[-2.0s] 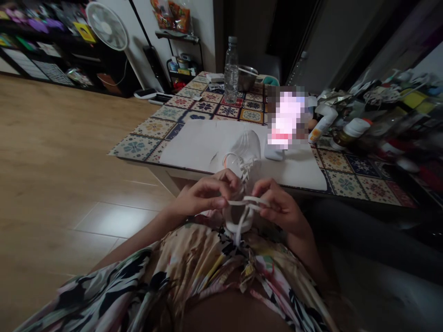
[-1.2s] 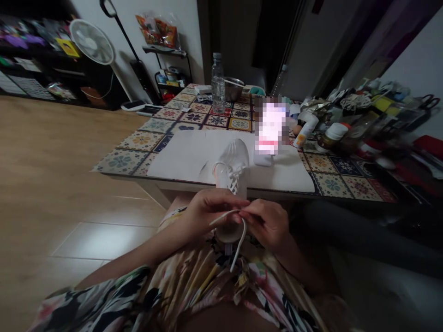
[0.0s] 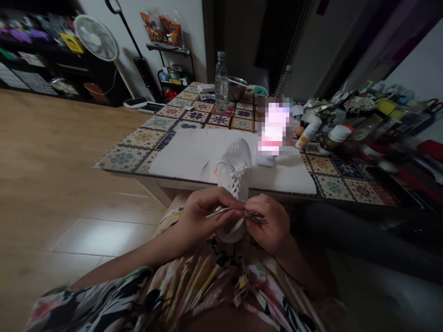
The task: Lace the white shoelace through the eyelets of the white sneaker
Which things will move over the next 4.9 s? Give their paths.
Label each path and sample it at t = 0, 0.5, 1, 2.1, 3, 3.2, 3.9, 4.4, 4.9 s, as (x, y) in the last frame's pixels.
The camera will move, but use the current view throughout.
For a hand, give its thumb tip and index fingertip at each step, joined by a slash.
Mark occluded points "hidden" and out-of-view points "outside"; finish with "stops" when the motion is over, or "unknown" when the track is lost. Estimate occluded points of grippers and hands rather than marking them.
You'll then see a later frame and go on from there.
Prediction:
white shoelace: (245, 213) (239, 197) (235, 201) (237, 195) (236, 190) (237, 192) (235, 197) (236, 200) (234, 210)
left hand: (242, 213)/(238, 214) (196, 158)/(188, 167) (207, 177)/(202, 176) (234, 202)/(232, 207) (234, 199)/(232, 197) (235, 199)/(236, 197) (233, 194)/(234, 192) (232, 183)/(236, 174) (233, 210)/(232, 202)
right hand: (246, 217)/(240, 212) (298, 198)/(294, 205) (279, 217)/(277, 228) (242, 199)/(238, 199) (238, 200)/(235, 196) (238, 198)/(236, 199) (238, 206)/(235, 209) (239, 215)/(237, 224) (242, 253)/(243, 261)

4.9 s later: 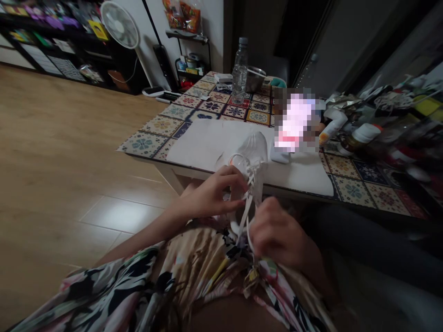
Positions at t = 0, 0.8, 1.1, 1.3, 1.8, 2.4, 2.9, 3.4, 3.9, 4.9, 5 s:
white shoelace: (248, 203) (245, 208) (252, 194) (253, 194) (259, 206) (256, 204) (257, 201) (249, 193) (249, 194) (253, 190) (252, 188)
left hand: (246, 203)/(246, 195) (240, 216)/(231, 218) (172, 201)/(183, 200) (220, 209)/(208, 220) (257, 216)/(254, 218) (253, 212)/(253, 217) (241, 178)/(232, 183) (207, 146)/(198, 152) (231, 195)/(227, 198) (242, 197)/(243, 202) (246, 193)/(246, 198)
right hand: (257, 246)/(256, 254) (260, 214)/(257, 217) (348, 217)/(334, 229) (335, 204)/(327, 207) (263, 215)/(256, 220) (259, 213)/(252, 214) (283, 216)/(281, 218) (332, 227)/(317, 225) (266, 201)/(262, 210) (264, 195)/(260, 196) (260, 189)/(257, 190)

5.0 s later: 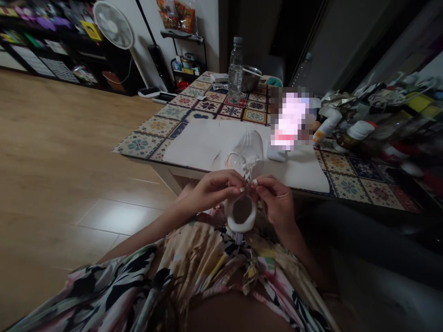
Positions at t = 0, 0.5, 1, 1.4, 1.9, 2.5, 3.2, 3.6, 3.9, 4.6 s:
white shoelace: (248, 186) (250, 184) (252, 182) (249, 184) (249, 186) (246, 191) (247, 192) (248, 201) (250, 202) (247, 207)
left hand: (242, 192)/(242, 197) (253, 192)/(252, 177) (252, 192)/(248, 192) (247, 191)/(246, 189) (247, 192)/(246, 190) (246, 180)/(243, 185) (242, 183)/(239, 174) (242, 198)/(246, 193) (243, 201)/(243, 198) (245, 200)/(242, 200)
right hand: (256, 188)/(254, 188) (252, 190)/(251, 189) (255, 187)/(251, 187) (249, 194)/(246, 186) (249, 195)/(249, 195) (247, 205)/(248, 208) (245, 207)/(250, 198) (264, 282)/(263, 286) (258, 197)/(255, 197) (251, 205)/(250, 202)

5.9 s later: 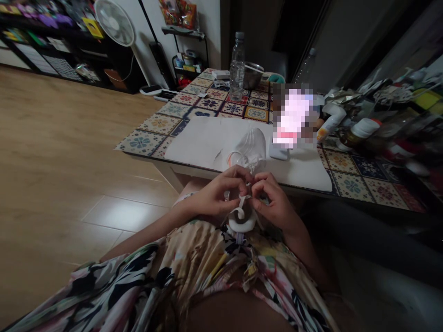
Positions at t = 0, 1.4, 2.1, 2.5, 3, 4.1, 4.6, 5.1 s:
white shoelace: (244, 198) (251, 190) (254, 190) (258, 206) (263, 202) (252, 192) (247, 189) (247, 188)
left hand: (247, 202)/(243, 203) (147, 220)/(152, 206) (205, 206)/(217, 211) (261, 209)/(252, 206) (260, 214)/(258, 217) (239, 171)/(228, 177) (213, 155)/(206, 162) (229, 197)/(223, 197)
right hand: (249, 200)/(254, 202) (358, 210)/(328, 214) (327, 211)/(338, 219) (259, 212)/(255, 207) (267, 200)/(266, 203) (276, 203)/(272, 206) (308, 200)/(302, 207) (262, 204)/(262, 206)

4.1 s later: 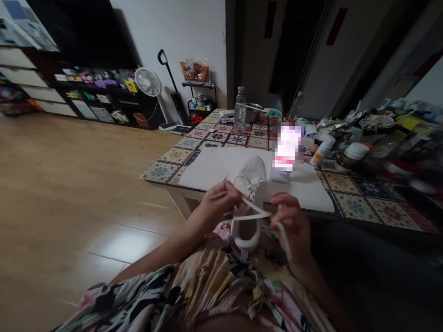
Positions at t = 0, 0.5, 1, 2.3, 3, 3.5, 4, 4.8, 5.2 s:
white shoelace: (255, 210) (251, 209) (251, 209) (252, 207) (253, 205) (255, 200) (253, 208) (246, 210) (250, 215)
left hand: (243, 192)/(234, 198) (221, 180)/(215, 186) (235, 217)/(230, 218) (253, 215)/(255, 207) (255, 213)/(256, 208) (255, 217)/(259, 213) (253, 211)/(251, 212) (246, 200)/(242, 198) (250, 214)/(245, 206)
right hand: (275, 220)/(273, 223) (306, 217)/(304, 225) (266, 223)/(266, 227) (254, 217)/(258, 211) (256, 214)/(257, 210) (257, 213)/(262, 213) (255, 216)/(252, 213) (253, 217)/(252, 219) (284, 288)/(274, 287)

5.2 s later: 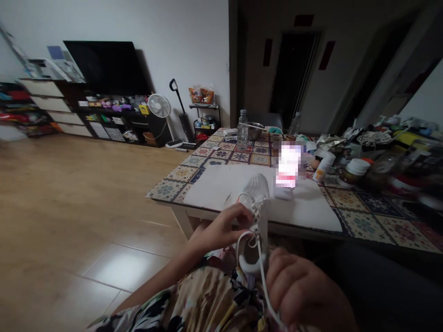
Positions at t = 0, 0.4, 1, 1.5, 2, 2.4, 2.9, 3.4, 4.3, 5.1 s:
white shoelace: (255, 236) (255, 241) (255, 240) (254, 233) (261, 228) (261, 248) (264, 241) (264, 243) (263, 226) (257, 228)
left hand: (255, 235)/(250, 226) (256, 232)/(248, 237) (256, 234)/(253, 237) (248, 235)/(242, 243) unknown
right hand: (294, 319)/(284, 319) (262, 240)/(257, 239) (259, 238)/(256, 234) (273, 241)/(271, 247) (324, 226)/(315, 230) (266, 252)/(261, 255) (269, 251)/(262, 249) (266, 250)/(260, 240) (293, 242)/(289, 245) (284, 235)/(281, 247)

